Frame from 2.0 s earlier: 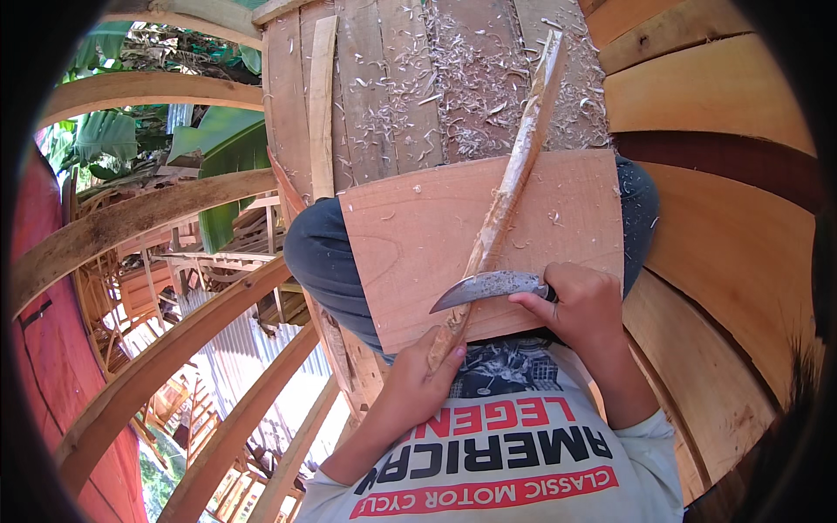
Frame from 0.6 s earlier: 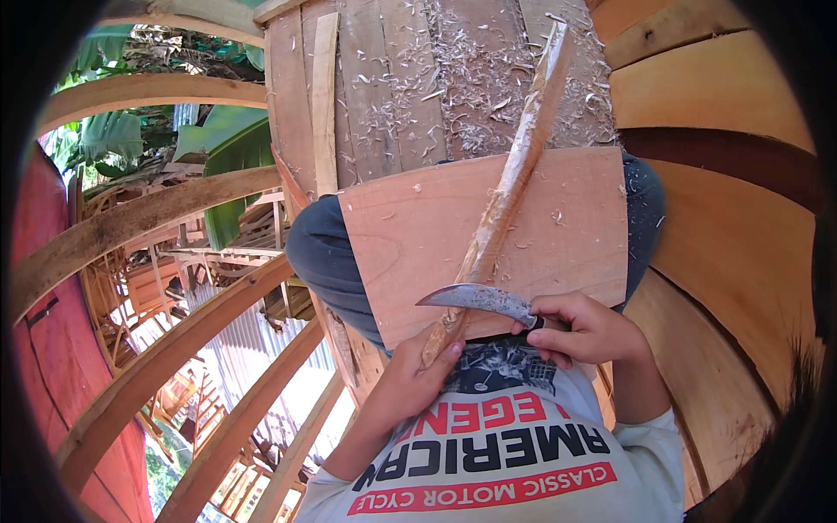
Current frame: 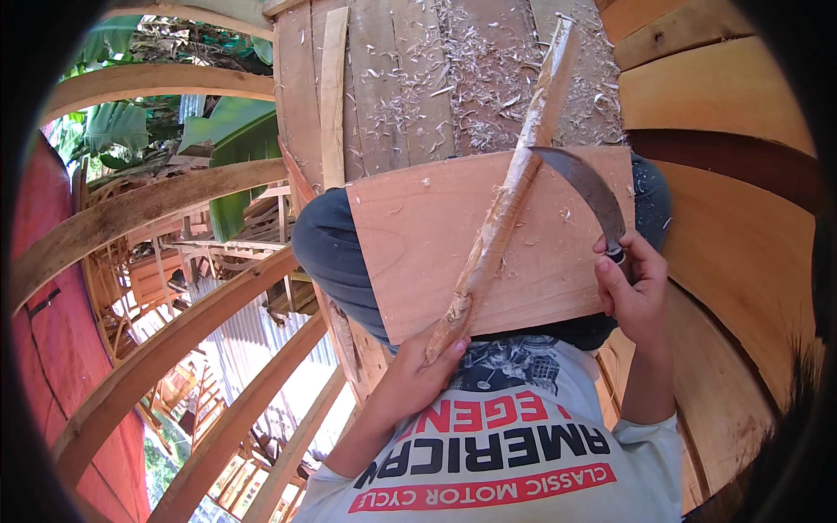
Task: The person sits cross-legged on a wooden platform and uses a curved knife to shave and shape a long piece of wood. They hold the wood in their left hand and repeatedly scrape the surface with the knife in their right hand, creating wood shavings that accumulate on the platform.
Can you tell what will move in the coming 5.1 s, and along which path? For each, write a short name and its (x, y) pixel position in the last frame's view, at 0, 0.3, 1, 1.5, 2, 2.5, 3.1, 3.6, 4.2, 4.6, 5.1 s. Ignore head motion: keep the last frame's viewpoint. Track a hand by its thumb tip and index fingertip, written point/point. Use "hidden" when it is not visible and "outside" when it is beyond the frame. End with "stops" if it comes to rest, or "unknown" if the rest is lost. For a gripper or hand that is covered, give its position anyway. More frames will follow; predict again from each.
long piece of wood: (514, 188) (517, 189) (558, 122) (571, 146) (578, 167) (540, 174) (590, 204) (589, 201) (508, 188) (509, 190) (512, 195)
curved knife: (602, 207) (526, 253) (687, 161) (669, 152) (667, 164) (663, 162) (689, 161) (687, 159) (500, 226) (492, 249) (531, 207)
left hand: (461, 345)/(463, 347) (458, 346)/(451, 344) (445, 306)/(412, 275) (447, 328)/(409, 284) (479, 351)/(511, 296) (494, 359)/(509, 304) (483, 373)/(524, 310) (496, 364)/(510, 314) (474, 329)/(486, 312) (485, 327)/(492, 314) (487, 327)/(496, 319)
right hand: (593, 265)/(591, 252) (550, 306)/(542, 285) (625, 205)/(640, 197) (576, 196)/(610, 199) (575, 226)/(609, 231) (593, 213)/(618, 213) (612, 200)/(638, 208) (620, 197)/(638, 206) (538, 262)/(538, 241) (518, 277)/(534, 263) (551, 231)/(579, 243)

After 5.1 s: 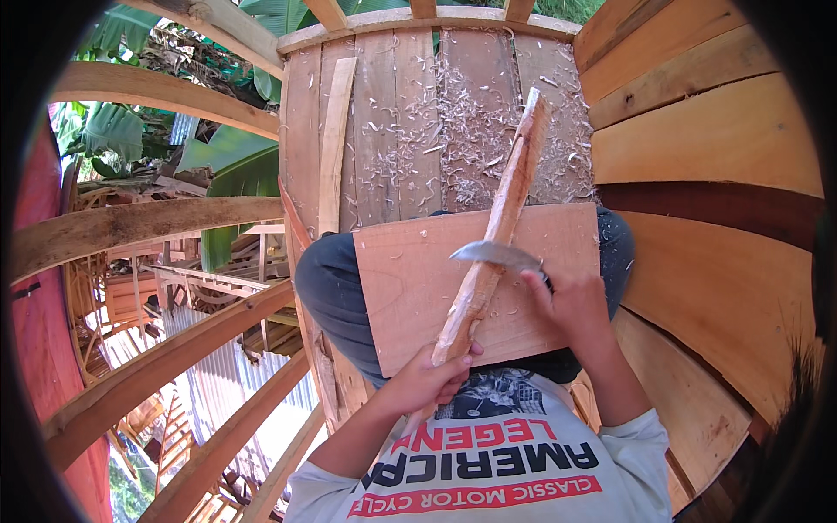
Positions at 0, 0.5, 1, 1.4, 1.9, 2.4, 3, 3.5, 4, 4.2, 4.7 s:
long piece of wood: (494, 246) (492, 248) (492, 253) (490, 244) (485, 239) (494, 244) (499, 240) (501, 240) (505, 245) (512, 246) (500, 246)
curved knife: (510, 256) (495, 290) (590, 212) (488, 302) (498, 282) (497, 301) (493, 311) (554, 262) (604, 231) (511, 314) (508, 277)
left hand: (472, 360)/(479, 354) (470, 357)/(478, 355) (464, 360)/(473, 356) (464, 357)/(471, 356) (466, 351)/(469, 350) (466, 361)/(468, 354) (468, 364)/(463, 343) (468, 366)/(461, 348) (469, 369)/(462, 355) (474, 362)/(462, 349) (465, 365)/(465, 366)
right hand: (528, 276)/(552, 286) (505, 304)/(538, 304) (577, 236)/(598, 253) (499, 316)/(533, 315) (507, 295)/(546, 293) (517, 308)/(549, 307) (514, 315)/(550, 317) (559, 283)/(591, 296) (596, 253)/(616, 274) (532, 311)/(562, 318) (527, 285)/(558, 291)

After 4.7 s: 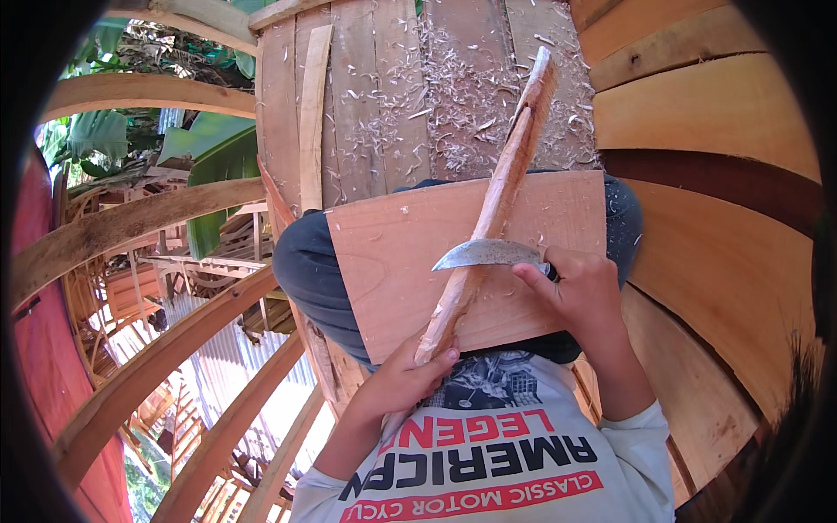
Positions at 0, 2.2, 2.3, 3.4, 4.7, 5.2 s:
long piece of wood: (493, 217) (473, 204) stops
curved knife: (504, 252) (495, 259) (487, 267) (513, 235) (489, 266) (548, 222)
left hand: (458, 350)/(459, 350) (429, 351)/(400, 307) (429, 351)/(401, 307) (434, 348)/(407, 303) (427, 351)/(402, 305) (426, 351)/(400, 307)
right hand: (524, 262)/(560, 267) (503, 276)/(547, 271) (500, 282)/(544, 275) (517, 254)/(558, 252) (523, 308)/(509, 305) (569, 273)/(556, 266)

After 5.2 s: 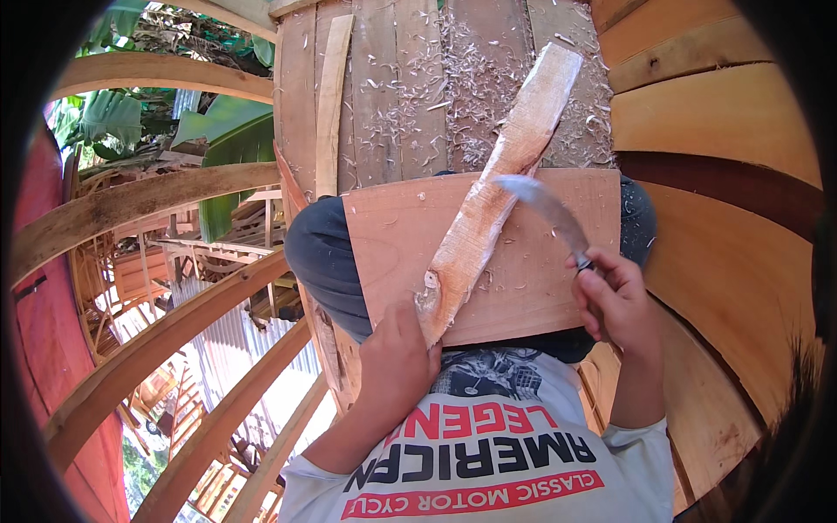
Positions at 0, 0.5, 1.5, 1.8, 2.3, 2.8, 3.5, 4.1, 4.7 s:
long piece of wood: (490, 201) (486, 202) (519, 204) (526, 196) (468, 147) (514, 174) (497, 178) (508, 113) (213, 72)
curved knife: (562, 220) (562, 205) (625, 165) (642, 167) (535, 198) (520, 225) (540, 219) (576, 202) (604, 222)
left hand: (433, 344)/(409, 297) (428, 345)/(405, 297) (418, 394)/(441, 346) (434, 360)/(450, 323) (419, 352)/(421, 320) (437, 377)/(436, 351) (433, 376)/(430, 358) (476, 312)/(460, 287) (389, 109)/(390, 92)
right hand: (581, 272)/(568, 264) (564, 260)/(562, 246) (575, 170)/(592, 183) (591, 172)/(606, 187) (547, 240)/(559, 247) (525, 255)/(566, 241) (542, 241)/(586, 228) (567, 222)/(565, 259) (559, 296)/(532, 266)

